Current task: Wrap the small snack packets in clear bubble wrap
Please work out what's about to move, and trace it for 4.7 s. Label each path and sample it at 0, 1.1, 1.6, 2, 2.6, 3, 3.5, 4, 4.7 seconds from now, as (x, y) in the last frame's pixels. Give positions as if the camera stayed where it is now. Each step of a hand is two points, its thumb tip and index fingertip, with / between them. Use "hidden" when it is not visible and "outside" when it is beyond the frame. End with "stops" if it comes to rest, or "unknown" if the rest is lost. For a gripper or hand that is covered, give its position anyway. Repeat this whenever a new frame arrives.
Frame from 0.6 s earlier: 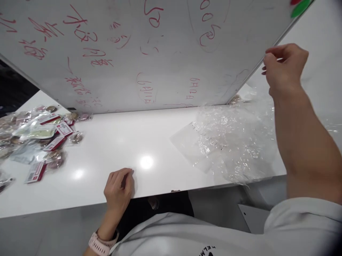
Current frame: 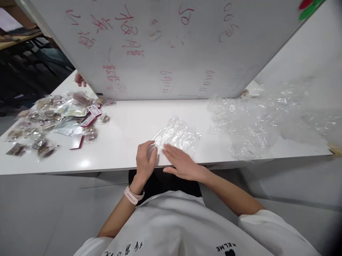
clear wrap sheet with black marks: (175, 139) (165, 145) (171, 146) (172, 145) (172, 145) (174, 145) (172, 145) (173, 147) (171, 142)
red and white flat snack packet: (88, 120) (88, 120) (88, 120) (88, 120) (90, 118) (152, 131) (173, 150) (172, 152) (169, 151)
left hand: (155, 149)/(155, 143) (119, 150)/(109, 147) (88, 138)/(78, 136) unknown
right hand: (163, 169)/(160, 153) (197, 142)/(198, 143) (165, 151)/(162, 141) (165, 151)/(162, 142) (166, 148)/(163, 140) (182, 136)/(179, 129) (181, 147)/(175, 142) (178, 164)/(176, 146) (187, 144)/(189, 148)

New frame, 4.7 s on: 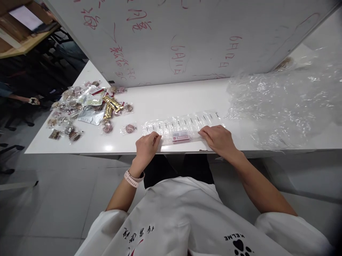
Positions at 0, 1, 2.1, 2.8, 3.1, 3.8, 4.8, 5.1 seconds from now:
clear wrap sheet with black marks: (183, 129) (184, 127) (182, 122) (186, 122) (190, 121) (175, 127) (179, 126) (182, 121)
red and white flat snack packet: (181, 137) (181, 131) (174, 126) (174, 127) (174, 128) (175, 128) (179, 127) (181, 122)
left hand: (159, 136)/(158, 140) (182, 133)/(178, 130) (174, 121)/(170, 122) (165, 125)/(165, 118) (183, 131)/(182, 117) (178, 132)/(182, 125) (173, 132)/(180, 124) (177, 126)/(177, 123)
right hand: (200, 130)/(202, 135) (184, 132)/(183, 128) (177, 130)/(173, 121) (177, 131)/(172, 122) (182, 133)/(176, 134) (187, 131)/(179, 118) (187, 133)/(178, 123) (188, 120)/(185, 115)

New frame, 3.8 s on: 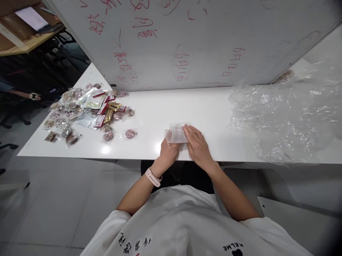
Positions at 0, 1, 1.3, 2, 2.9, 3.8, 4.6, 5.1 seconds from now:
clear wrap sheet with black marks: (177, 134) (180, 134) (184, 129) hidden (299, 67) (295, 67) hidden hidden
red and white flat snack packet: (177, 136) (180, 135) (183, 130) hidden (299, 67) (295, 67) hidden hidden
large crinkled clear wrap sheet: hidden hidden hidden hidden hidden (272, 110) (279, 98) (179, 136)
left hand: (179, 139)/(184, 132) (174, 139)/(181, 131) (179, 134)/(178, 131) (217, 119)/(214, 117) (212, 122)/(214, 123) (212, 123)/(214, 125) (225, 124)/(216, 108) (132, 132)/(135, 137)
right hand: (189, 139)/(181, 126) (189, 141)/(180, 131) (190, 128)/(187, 123) unknown

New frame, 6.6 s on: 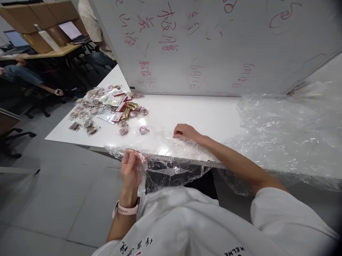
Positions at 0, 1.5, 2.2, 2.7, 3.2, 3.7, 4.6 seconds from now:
large crinkled clear wrap sheet: (168, 155) (190, 133) (188, 131) (190, 130) (191, 129) (199, 129) (208, 128)
round pink snack in clear packet: (143, 130) (143, 130) (128, 127) (136, 128) hidden hidden hidden
round pink snack in clear packet: (123, 131) (123, 131) (121, 129) (131, 129) hidden hidden hidden
left hand: (136, 151)/(135, 156) (187, 142)/(188, 135) (132, 128)/(129, 122) (141, 121)/(137, 112) (197, 137)/(198, 130) stops
right hand: (173, 135)/(176, 135) (199, 130)/(195, 123) (186, 132)/(183, 126) (190, 126)/(185, 119) (216, 110)/(207, 105) (234, 118)/(237, 127) (266, 128)/(264, 124)

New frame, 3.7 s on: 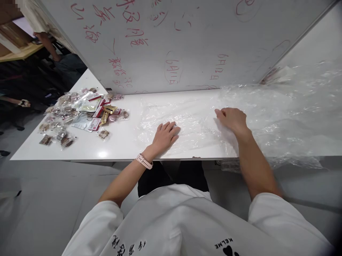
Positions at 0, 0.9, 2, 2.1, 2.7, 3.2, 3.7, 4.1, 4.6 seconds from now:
large crinkled clear wrap sheet: (182, 127) (189, 125) (167, 125) (167, 125) (172, 131) (175, 133) (177, 128) stops
round pink snack in clear packet: hidden hidden (169, 136) (171, 135) (176, 140) (176, 140) (176, 140) (175, 138) (176, 134)
round pink snack in clear packet: hidden hidden hidden hidden (164, 144) (164, 144) (164, 144) (163, 140) (163, 135)
left hand: (177, 135)/(180, 129) (178, 137)/(180, 130) (177, 153)/(175, 142) (179, 152)/(177, 140) (179, 155)/(184, 156) (155, 148)/(156, 152) (155, 138)/(159, 132) (169, 141)/(171, 134) (170, 128)/(164, 123)
right hand: (214, 111)/(218, 120) (241, 119)/(240, 115) unknown

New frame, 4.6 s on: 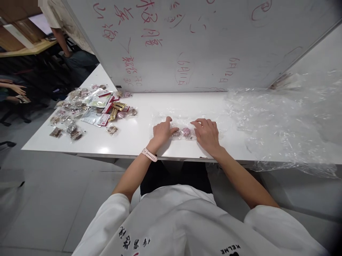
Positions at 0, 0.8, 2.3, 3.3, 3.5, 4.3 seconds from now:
round pink snack in clear packet: (176, 132) (178, 130) (187, 130) (183, 134) (181, 135) (179, 128)
left hand: (178, 127)/(172, 122) (164, 128)/(158, 124) (183, 144)/(187, 132) (179, 139)/(186, 130) (179, 138)/(186, 131) (182, 125)/(177, 124)
right hand: (194, 129)/(190, 125) (185, 139)/(177, 132) (195, 140)/(192, 128) (170, 119)/(171, 117) (184, 107)/(185, 106) (186, 127)/(188, 122)

